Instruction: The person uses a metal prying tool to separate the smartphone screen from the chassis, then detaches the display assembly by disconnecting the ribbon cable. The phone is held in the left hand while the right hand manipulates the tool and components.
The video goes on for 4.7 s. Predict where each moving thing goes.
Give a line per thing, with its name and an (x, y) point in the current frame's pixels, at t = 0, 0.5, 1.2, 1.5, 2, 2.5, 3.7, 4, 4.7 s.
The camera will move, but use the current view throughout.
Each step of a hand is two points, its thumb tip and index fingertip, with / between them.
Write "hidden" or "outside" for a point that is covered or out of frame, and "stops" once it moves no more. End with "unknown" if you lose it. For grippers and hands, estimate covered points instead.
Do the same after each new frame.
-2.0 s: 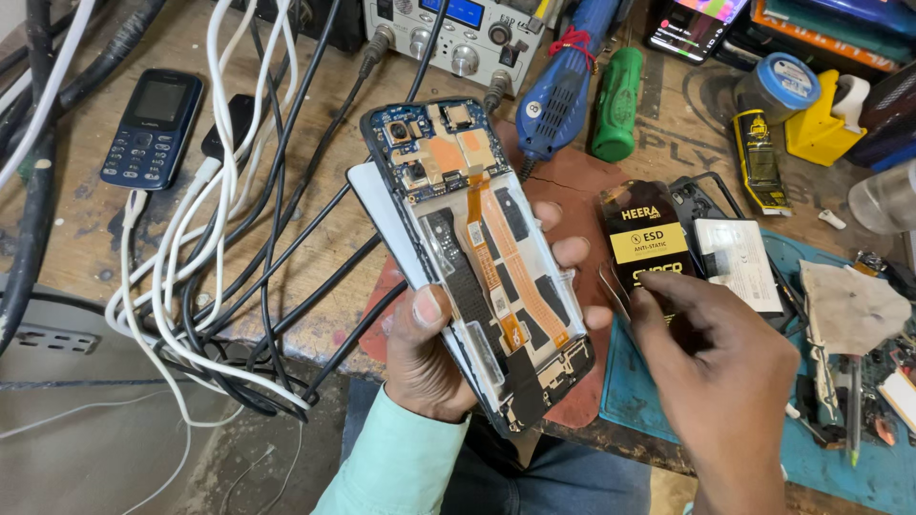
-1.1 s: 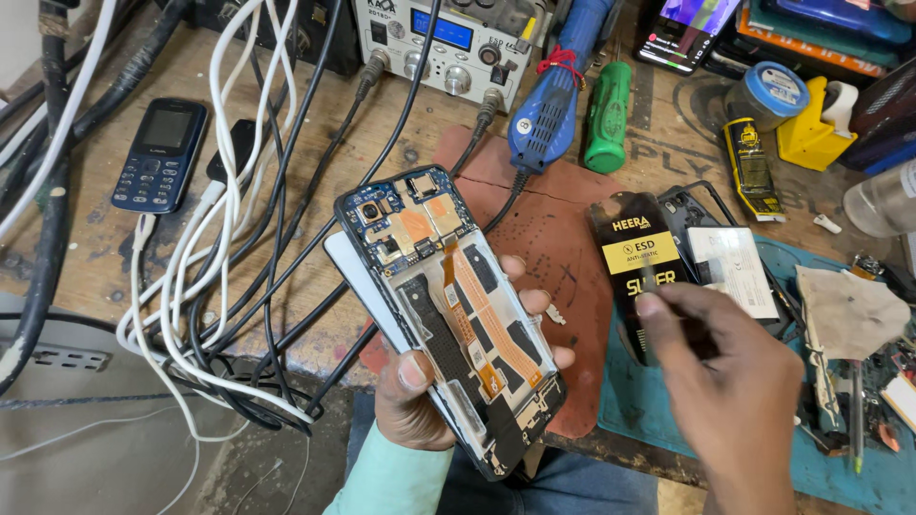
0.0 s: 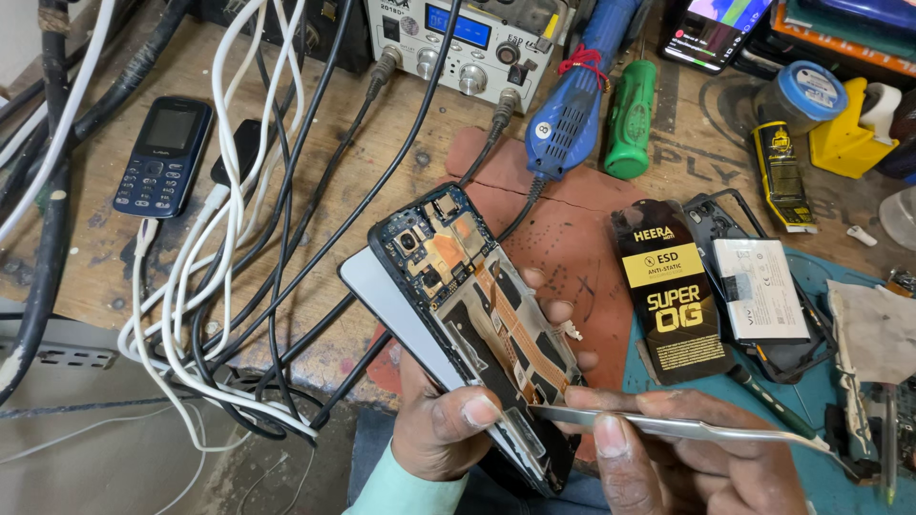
smartphone chassis: (475, 336) (496, 323) (492, 309) (473, 320) (496, 319) (473, 370) (427, 340) (433, 346) (513, 292)
smartphone display panel with ribbon cable: (401, 322) (434, 304) (434, 298) (410, 310) (464, 319) (441, 369) (412, 350) (418, 356) (504, 321)
curved metal tweezers: (680, 428) (684, 406) (783, 367) (653, 446) (663, 488) (715, 482) (650, 481) (630, 495) (728, 361)
left hand: (484, 391)/(509, 268) (508, 381)/(526, 287) (507, 342)/(519, 264) (490, 363)/(509, 275) (501, 402)/(461, 234) (504, 445)/(530, 278) (452, 398)/(394, 223) (433, 393)/(423, 225) (323, 180)/(568, 223)
right hand: (624, 422)/(665, 396) (631, 416)/(660, 389) (729, 378)/(748, 339) (570, 453)/(597, 391) (584, 438)/(603, 413) (620, 436)/(608, 368) (543, 457)/(551, 406) (548, 458)/(551, 410) (666, 337)/(623, 328)

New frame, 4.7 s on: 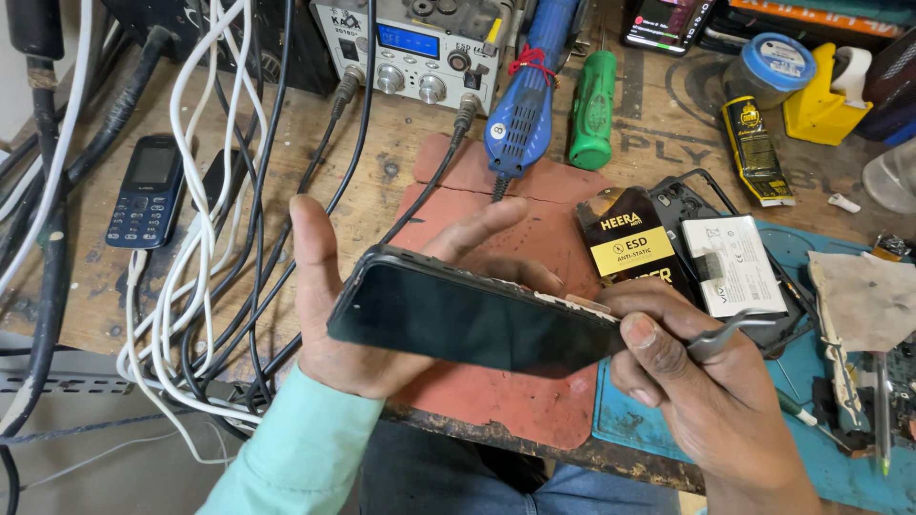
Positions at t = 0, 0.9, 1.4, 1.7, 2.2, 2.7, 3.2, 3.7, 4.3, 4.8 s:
smartphone chassis: (487, 289) (482, 366) (487, 355) (486, 346) (500, 336) (516, 335) (520, 327) stops
smartphone display panel with ribbon cable: (479, 318) (496, 409) (423, 394) (437, 380) (442, 366) (444, 367) (446, 359) (451, 359) stops
curved metal tweezers: (711, 340) (643, 479) (646, 427) (660, 400) (644, 380) (706, 348) (776, 455) (640, 442) (785, 400) (764, 382)
left hand: (283, 199)/(529, 218) (482, 439)/(488, 239) (500, 419)/(540, 346) (524, 390)/(545, 353) (517, 362)/(530, 325) (515, 363)/(535, 330) (519, 352)/(535, 317) (519, 353)/(536, 318) (521, 349)/(534, 318) (526, 347)/(541, 318)
right hand: (647, 322)/(607, 316) (591, 410)/(584, 389) (585, 382)/(579, 355) (590, 361)/(585, 331) (584, 346)/(576, 322) (718, 371)/(734, 313) (736, 409)/(752, 359) (591, 407)/(615, 384) (690, 363)/(691, 338) (666, 358)/(715, 324)

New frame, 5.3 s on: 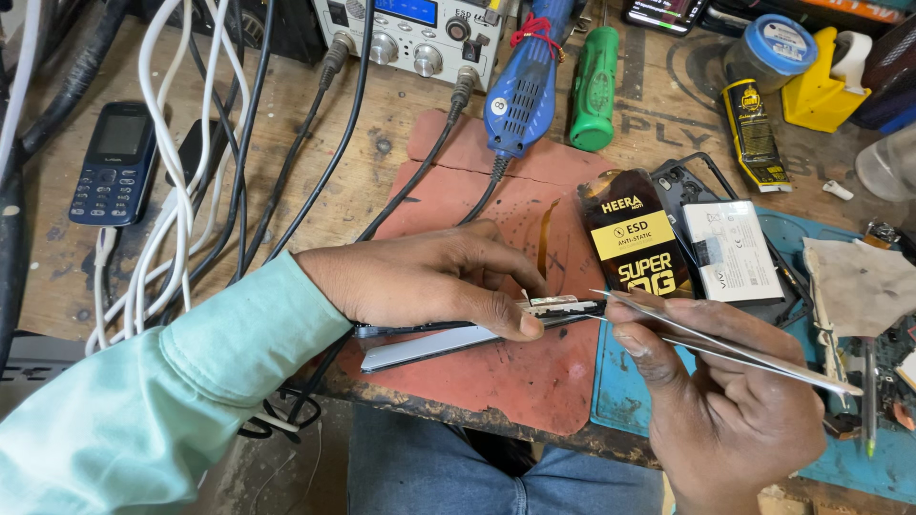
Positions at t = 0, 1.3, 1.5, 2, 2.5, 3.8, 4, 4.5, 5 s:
smartphone chassis: (530, 308) (481, 282) (502, 247) (487, 225) (478, 266) (509, 346) (512, 346) (502, 348) (471, 321)
smartphone display panel with ribbon cable: (447, 340) (481, 303) (502, 287) (474, 286) (454, 316) (504, 371) (504, 374) (497, 376) (466, 332)
curved metal tweezers: (730, 346) (683, 273) (747, 268) (694, 287) (665, 337) (684, 228) (676, 223) (667, 222) (825, 145)
left hand: (525, 334)/(540, 304) (385, 335)/(409, 277) (391, 285)/(399, 213) (297, 231)/(410, 132) (321, 240)/(424, 194) (409, 247)/(503, 246) (416, 244)/(515, 242) (400, 244)/(531, 232) (335, 247)/(464, 213)
right hand: (635, 318)/(691, 290) (606, 278)/(647, 256) (662, 266)/(694, 250) (629, 323)/(652, 274) (589, 373)/(614, 325) (587, 261)/(628, 216) (593, 257)/(619, 206) (595, 268)/(617, 212) (783, 207)/(793, 207)

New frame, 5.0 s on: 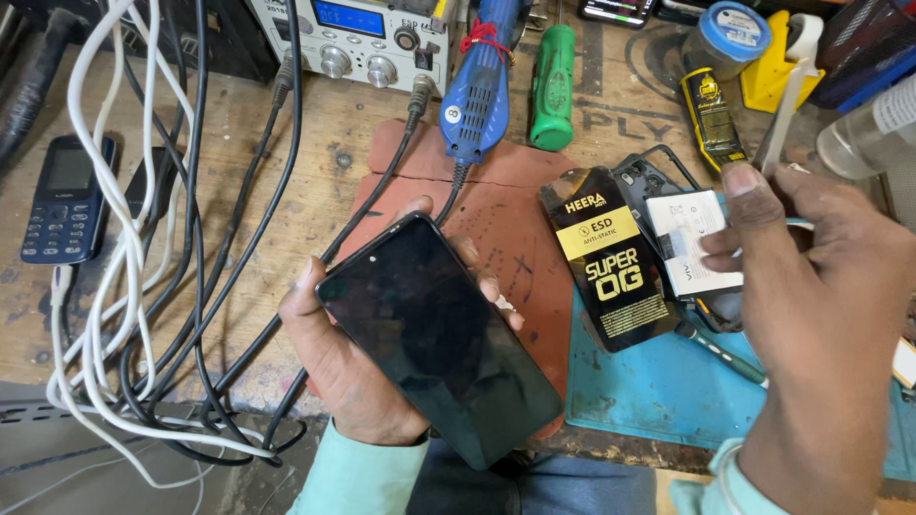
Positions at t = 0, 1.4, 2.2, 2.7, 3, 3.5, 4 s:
smartphone chassis: (444, 329) (446, 279) (497, 284) (504, 297) (511, 300) (497, 332) (425, 293)
smartphone display panel with ribbon cable: (439, 340) (490, 300) (519, 340) (522, 349) (530, 360) (558, 376) (631, 371)
curved metal tweezers: (780, 129) (817, 242) stops
left hand: (301, 265)/(430, 221) (410, 278)/(440, 150) (452, 339)/(491, 169) (437, 335)/(500, 176) (439, 332)/(502, 178) (419, 287)/(488, 175) (266, 224)/(391, 162)
right hand: (744, 193)/(756, 191) (491, 354)/(524, 183) (564, 374)/(589, 269) (558, 380)/(550, 308) (578, 380)/(574, 334) (596, 378)/(591, 338) (689, 376)/(704, 303)

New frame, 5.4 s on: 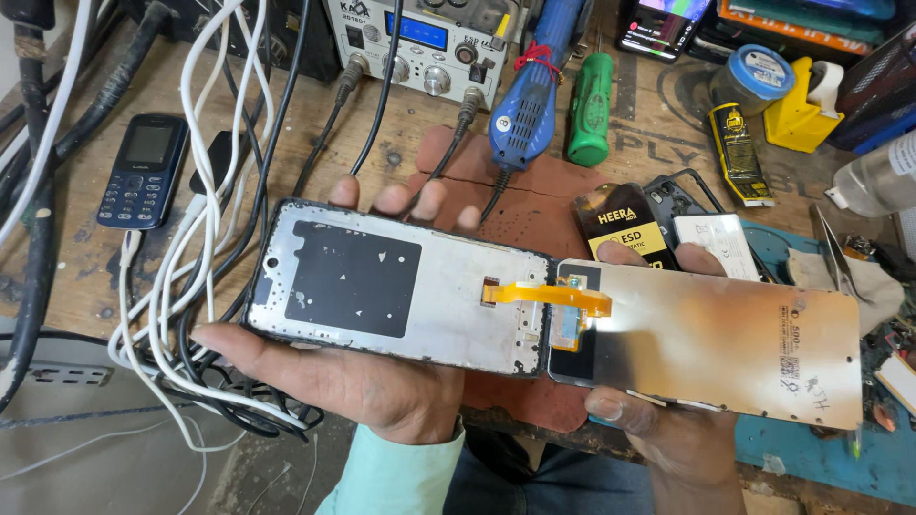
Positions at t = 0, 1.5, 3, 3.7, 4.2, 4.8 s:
smartphone chassis: (401, 289) (388, 353) (331, 312) (427, 288) (462, 274) (447, 278)
smartphone display panel with ribbon cable: (704, 343) (714, 364) (745, 411) (717, 467) (698, 474) (694, 486)
left hand: (202, 342)/(344, 186) (210, 436)/(308, 219) (171, 346)/(299, 213) (289, 252)/(398, 205) (358, 202)/(428, 193) (391, 202)/(411, 205)
right hand: (598, 400)/(688, 251) (673, 453)/(698, 281) (676, 481)/(727, 330) (679, 443)/(710, 363) (666, 449)/(688, 384) (662, 452)/(673, 402)

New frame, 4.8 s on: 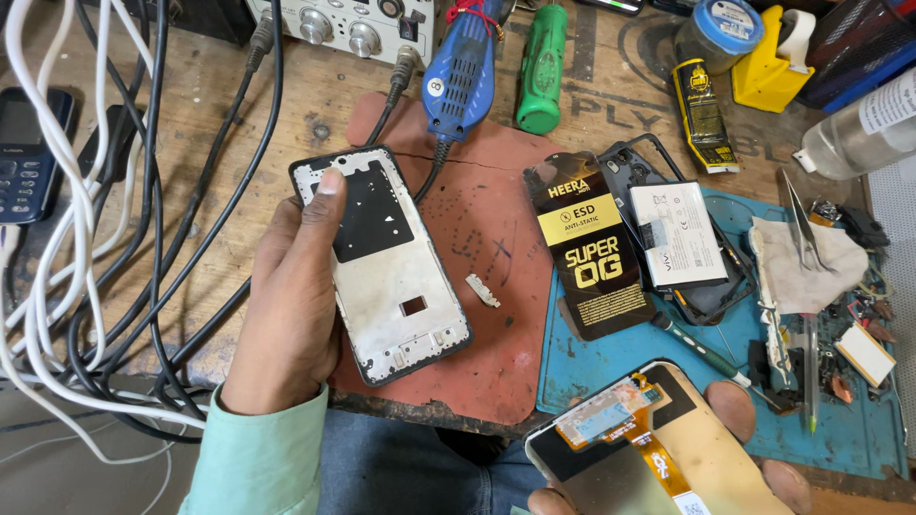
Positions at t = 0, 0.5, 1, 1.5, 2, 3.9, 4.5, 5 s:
smartphone display panel with ribbon cable: (658, 461) (660, 453) (605, 394) (556, 386) (461, 405) (432, 377) (474, 368) (494, 402)
left hand: (324, 181)/(355, 182) (370, 186)/(367, 170) (364, 241)/(319, 205) (443, 355)/(518, 326) (380, 383)/(474, 336) (417, 373)/(458, 309) (489, 382)/(487, 351) (459, 409)/(463, 373)
right hand: (627, 428)/(641, 377) (612, 421)/(616, 382) (517, 401)/(516, 376) (576, 413)/(562, 399) (595, 413)/(589, 388) unknown

